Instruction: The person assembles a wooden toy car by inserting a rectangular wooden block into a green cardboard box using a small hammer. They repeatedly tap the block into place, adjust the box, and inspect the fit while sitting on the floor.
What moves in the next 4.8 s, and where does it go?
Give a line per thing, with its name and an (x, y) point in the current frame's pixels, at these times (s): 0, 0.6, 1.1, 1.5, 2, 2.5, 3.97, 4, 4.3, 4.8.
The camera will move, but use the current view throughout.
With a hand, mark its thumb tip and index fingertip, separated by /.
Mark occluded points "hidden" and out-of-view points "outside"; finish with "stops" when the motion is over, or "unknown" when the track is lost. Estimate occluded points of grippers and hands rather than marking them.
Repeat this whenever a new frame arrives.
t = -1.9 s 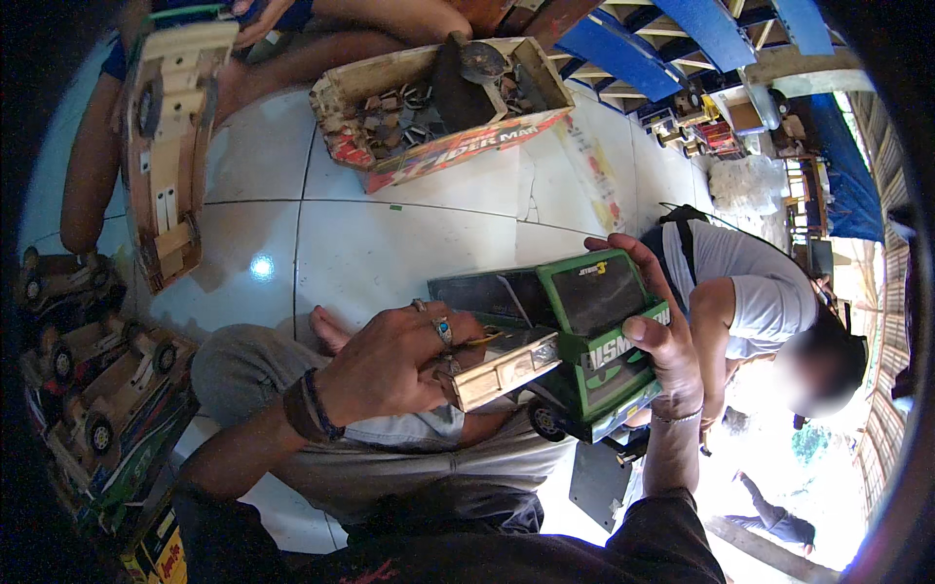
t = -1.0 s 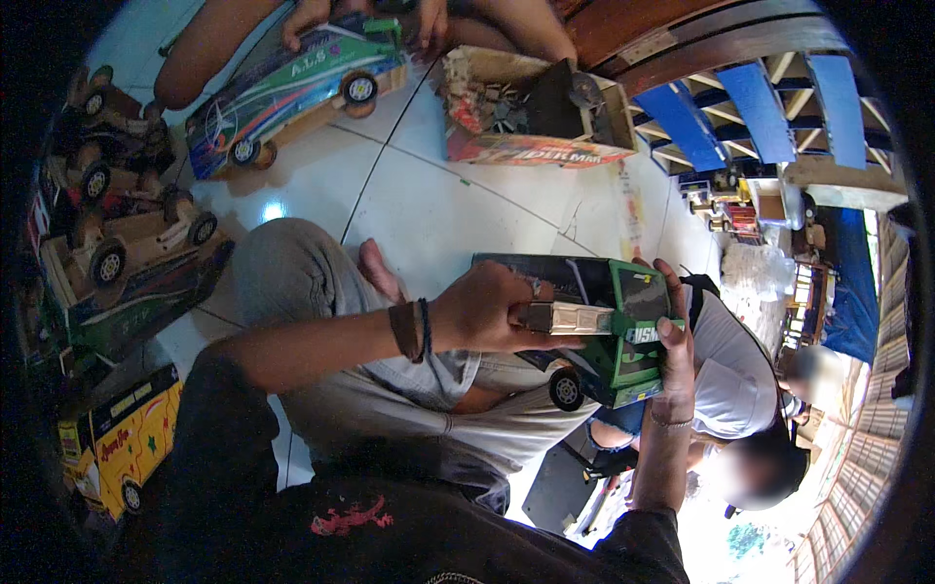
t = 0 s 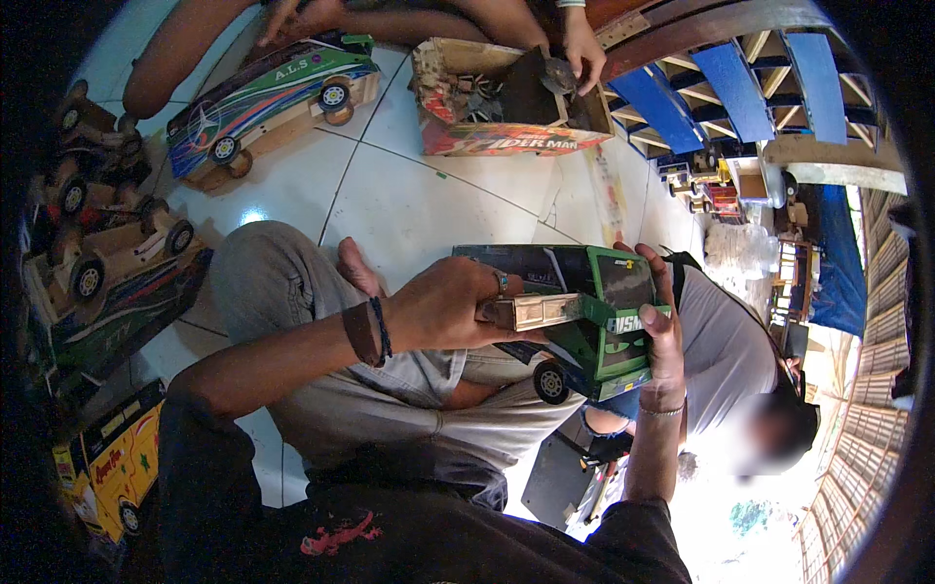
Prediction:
green toy bus with orange roof stripe: (573, 318) (571, 317) (574, 319) (573, 318) (572, 319) (548, 264) (516, 269) (517, 270) (518, 264) (525, 274)
metal staple gun with yellow grip: (529, 311) (540, 309) (540, 309) (544, 309) (511, 296) (470, 258) (459, 207) (462, 210) (481, 220) (484, 222)
left hand: (519, 340)/(510, 309) (551, 348)/(546, 314) (545, 344)/(536, 315) (548, 340)/(522, 312) (515, 333)/(498, 309) (497, 289)/(484, 271) (496, 243)/(473, 219) (500, 245)/(478, 219) (518, 257)/(492, 236) (514, 257)/(492, 256)
right hand: (649, 312)/(637, 244) (653, 305)/(640, 246) (654, 306)/(640, 247) (655, 311)/(643, 251) (657, 316)/(636, 250) (638, 243)/(597, 218) (613, 153)/(527, 170) (614, 154)/(527, 170) (623, 164)/(521, 160) (628, 171)/(533, 175)

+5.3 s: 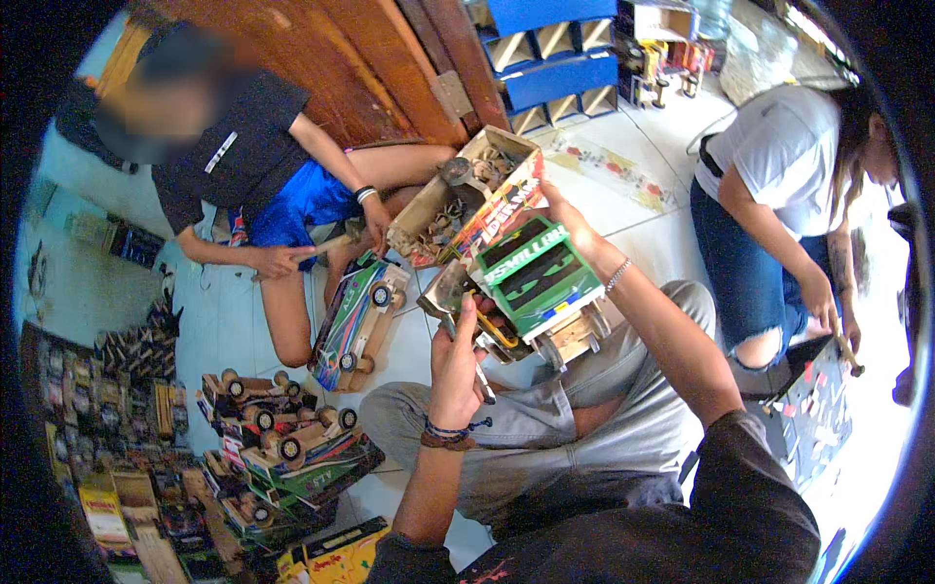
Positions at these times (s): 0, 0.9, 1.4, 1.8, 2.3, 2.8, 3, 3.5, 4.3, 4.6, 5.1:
green toy bus with orange roof stripe: (538, 286) (558, 364) (548, 366) (527, 365) (513, 290) (483, 295) stops
metal staple gun with yellow grip: (460, 304) (469, 354) (472, 343) (451, 334) (390, 355) (390, 353) (410, 350) (525, 390) (547, 404) stops
left hand: (466, 301)/(480, 299) (535, 390)/(506, 355) (515, 390)/(489, 346) (485, 382)/(463, 330) (376, 348)/(388, 342) (365, 355)/(381, 336) (369, 353)/(394, 335) (534, 408)/(532, 378) (543, 369)/(544, 364) (548, 354)/(540, 355) (557, 363)/(544, 369)
right hand: (542, 173)/(505, 226) (604, 226)/(541, 298) (588, 286)/(549, 302) (597, 348)/(516, 282) (551, 308)/(509, 238) (481, 310)/(463, 266) (520, 285)/(519, 256) (582, 305)/(582, 288) (574, 321)/(581, 296) (574, 323)/(581, 299) (571, 309)/(577, 287)

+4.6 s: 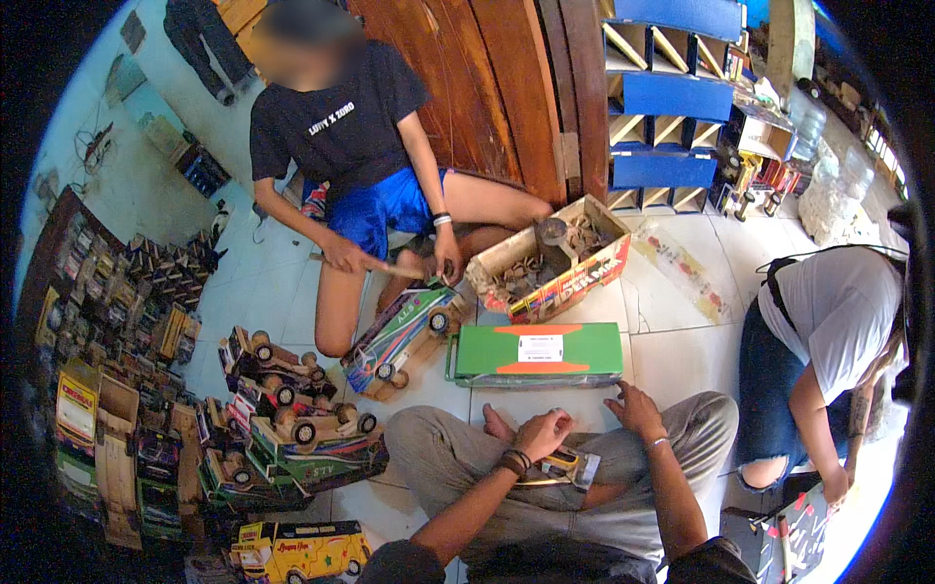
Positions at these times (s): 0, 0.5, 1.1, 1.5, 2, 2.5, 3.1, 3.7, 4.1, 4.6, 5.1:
metal staple gun with yellow grip: (562, 470) (562, 470) (565, 473) (548, 361) (524, 206) (541, 233) (537, 253) (556, 251) stops
left hand: (576, 425)/(566, 423) (581, 435)/(566, 436) (577, 462)/(552, 448) (536, 348)/(530, 346) (502, 195)/(502, 218) (532, 238)/(527, 240) (538, 266)/(528, 269) (553, 279)/(532, 255) (563, 309)/(546, 275) (567, 338)/(561, 328) (408, 446)/(398, 436)
right hand: (607, 403)/(620, 382) (610, 390)/(621, 371) (614, 397)/(624, 376) (605, 399)/(617, 382) (595, 403)/(608, 390) (593, 403)/(607, 394) (599, 404)/(613, 387) (615, 398)/(624, 383) (617, 397)/(625, 383) (620, 396)/(628, 381) (655, 349)/(652, 342)

